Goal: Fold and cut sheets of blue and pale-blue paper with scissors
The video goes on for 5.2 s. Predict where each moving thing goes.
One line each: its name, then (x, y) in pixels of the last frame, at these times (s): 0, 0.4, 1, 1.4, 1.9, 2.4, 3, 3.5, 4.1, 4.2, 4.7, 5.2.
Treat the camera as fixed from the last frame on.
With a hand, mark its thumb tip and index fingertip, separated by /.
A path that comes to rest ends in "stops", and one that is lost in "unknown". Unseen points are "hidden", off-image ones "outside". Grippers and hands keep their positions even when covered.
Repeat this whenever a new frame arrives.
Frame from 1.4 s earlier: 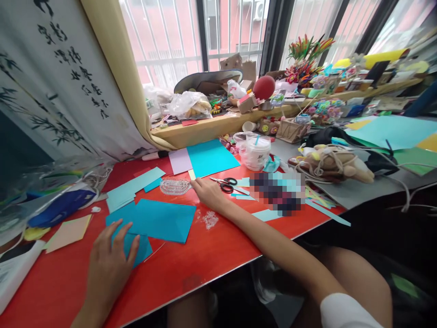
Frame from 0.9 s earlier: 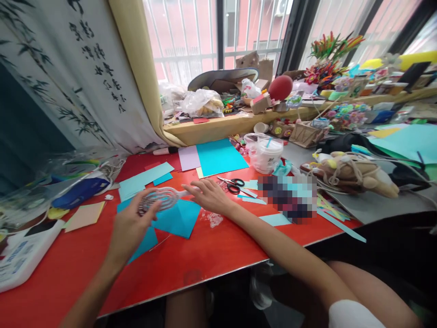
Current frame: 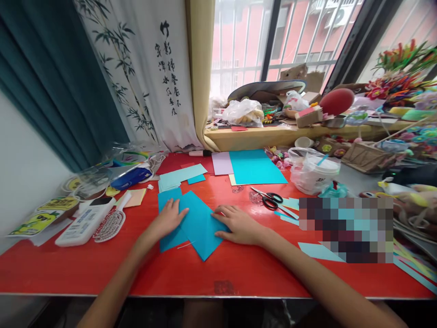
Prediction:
blue paper rectangle: (171, 228) (181, 243) (161, 176) (201, 185) (210, 207) (219, 215) (225, 205) (226, 207) (228, 211) (229, 211) (252, 208) (234, 225)
blue paper rectangle: (201, 223) (203, 230) (213, 218) (213, 218) (213, 218) (238, 229) (219, 229) (249, 226) (213, 219) (213, 220) (219, 204) (212, 230)
left hand: (188, 211)/(180, 203) (184, 209)/(176, 198) (137, 175)/(132, 170) (188, 181)/(185, 185) (198, 201)/(194, 193) (199, 187)/(197, 183) (207, 194)/(206, 200) (206, 194)/(205, 198) (211, 197)/(203, 204) (210, 197)/(203, 204) (202, 191)/(198, 200) (203, 190)/(214, 197)
right hand: (217, 238)/(212, 217) (213, 245)/(208, 219) (215, 232)/(217, 208) (230, 198)/(225, 196) (225, 203)/(221, 201) (225, 204)/(223, 205) (232, 198)/(229, 197) (232, 198)/(228, 203) (231, 198)/(225, 197) (233, 197)/(227, 196) (243, 189)/(240, 197) (227, 203)/(221, 205)

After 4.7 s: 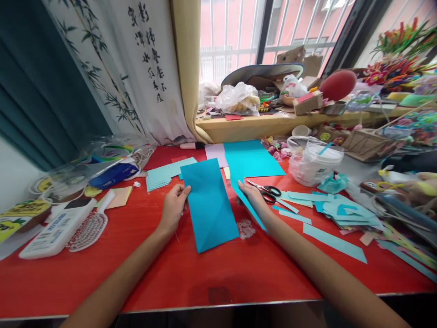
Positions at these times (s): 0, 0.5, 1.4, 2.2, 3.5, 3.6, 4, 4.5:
blue paper rectangle: (249, 204) (228, 228) (252, 215) (225, 224) (221, 224) (221, 224) (219, 222) (222, 209)
blue paper rectangle: (209, 204) (197, 246) (214, 221) (203, 247) hidden hidden hidden hidden
left hand: (192, 187)/(188, 196) (192, 186)/(206, 193) (196, 193)/(193, 197) (199, 192)/(199, 199) (198, 191)/(199, 198) (198, 191)/(199, 198) (195, 190)/(196, 198) (208, 198)/(206, 204)
right hand: (238, 182)/(234, 191) (220, 199)/(214, 201) (240, 181)/(241, 184) (227, 190)/(225, 188) (224, 195)/(219, 192) (224, 195)/(219, 192) (223, 197)/(219, 192) (228, 191)/(224, 186)

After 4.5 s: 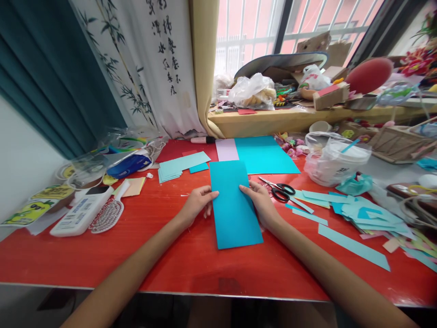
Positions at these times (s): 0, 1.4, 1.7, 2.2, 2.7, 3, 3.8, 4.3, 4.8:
blue paper rectangle: (234, 203) (229, 197) (231, 198) (231, 195) (234, 192) (225, 186) (223, 183) (223, 183) (226, 184)
black-handled scissors: (280, 190) (280, 190) (280, 190) (280, 190) (280, 190) (270, 183) (270, 184) (281, 183) (268, 171)
left hand: (220, 192)/(218, 197) (216, 187)/(214, 196) (217, 189)/(214, 197) (217, 189)/(215, 182) (223, 197)/(226, 183) (216, 191)/(217, 177) stops
right hand: (241, 186)/(237, 180) (237, 189)/(231, 185) (240, 186)/(232, 183) (243, 184)/(235, 182) (246, 182)/(237, 180) (274, 181)/(273, 174) (274, 187)/(275, 186) (280, 180)/(274, 177) (264, 170)/(259, 165)

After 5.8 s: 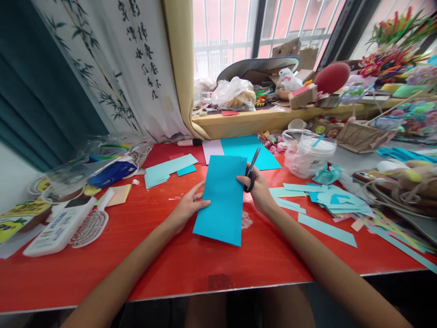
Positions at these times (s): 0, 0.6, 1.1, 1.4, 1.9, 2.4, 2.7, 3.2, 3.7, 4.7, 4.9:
blue paper rectangle: (223, 200) (222, 197) (197, 172) (176, 160) (171, 155) (173, 156) (173, 155) (171, 154) (170, 155) (178, 158) (178, 158)
black-handled scissors: (251, 172) (251, 172) (240, 182) (233, 190) (226, 201) stops
left hand: (214, 200)/(212, 181) (213, 200)/(216, 195) (192, 182)/(193, 176) (175, 174)/(176, 168) (172, 173)/(174, 168) (174, 175)/(176, 168) (175, 174)/(176, 167) (173, 174)/(174, 167) (173, 174)/(174, 167) (178, 176)/(180, 169) (178, 176)/(179, 168)
right hand: (239, 177)/(240, 165) (239, 174)/(242, 163) (231, 182)/(227, 178) (222, 193)/(217, 186) (214, 209)/(210, 201) (215, 207)/(210, 198) (214, 207)/(212, 201) (215, 204)/(220, 207) (214, 206)/(220, 209) (213, 200)/(222, 209) (213, 201)/(221, 209)

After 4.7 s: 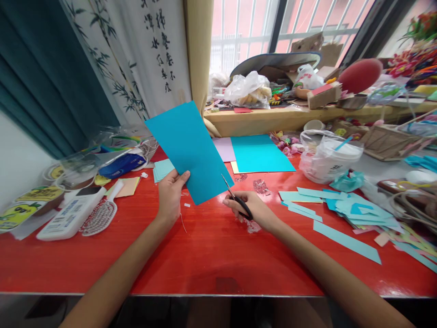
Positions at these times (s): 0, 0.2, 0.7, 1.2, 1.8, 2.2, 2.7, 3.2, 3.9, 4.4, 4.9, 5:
blue paper rectangle: (190, 153) (190, 153) (193, 154) (197, 156) (198, 157) (198, 157) (200, 159) (203, 161) (205, 163) (208, 166) stops
left hand: (189, 172)/(191, 164) (189, 172)/(190, 163) (192, 172)/(193, 166) (193, 174)/(196, 167) (196, 174)/(198, 167) (196, 174)/(198, 168) (197, 175)/(200, 167) (199, 176)/(202, 170) (201, 178)/(204, 174) (204, 179)/(207, 173) stops

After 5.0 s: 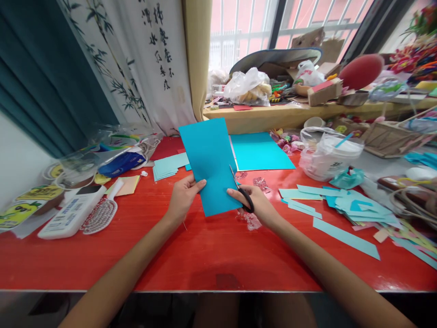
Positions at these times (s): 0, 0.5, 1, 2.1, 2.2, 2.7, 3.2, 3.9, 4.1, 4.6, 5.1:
blue paper rectangle: (211, 166) (213, 168) (214, 170) (216, 171) (217, 171) (218, 173) (220, 175) (223, 176) (225, 177) (226, 179) (227, 181)
black-handled scissors: (242, 191) (242, 191) (243, 190) (243, 189) (243, 190) (244, 188) (245, 188) (248, 187) (249, 187) stops
left hand: (206, 179)/(209, 173) (208, 180)/(210, 174) (209, 183)/(211, 175) (210, 183)/(212, 176) (210, 183)/(212, 177) (212, 185)/(214, 176) (213, 186)/(216, 178) (215, 188)/(218, 180) (215, 190)/(219, 181) (217, 191)/(220, 183) (218, 193)/(221, 185)
right hand: (229, 192)/(234, 202) (228, 192)/(236, 202) (230, 191)/(235, 200) (231, 190)/(231, 197) (231, 190)/(232, 198) (232, 190)/(234, 196) (234, 188)/(232, 193) (237, 186)/(237, 193) (237, 184)/(236, 192) (238, 185)/(235, 189) (239, 184)/(240, 191)

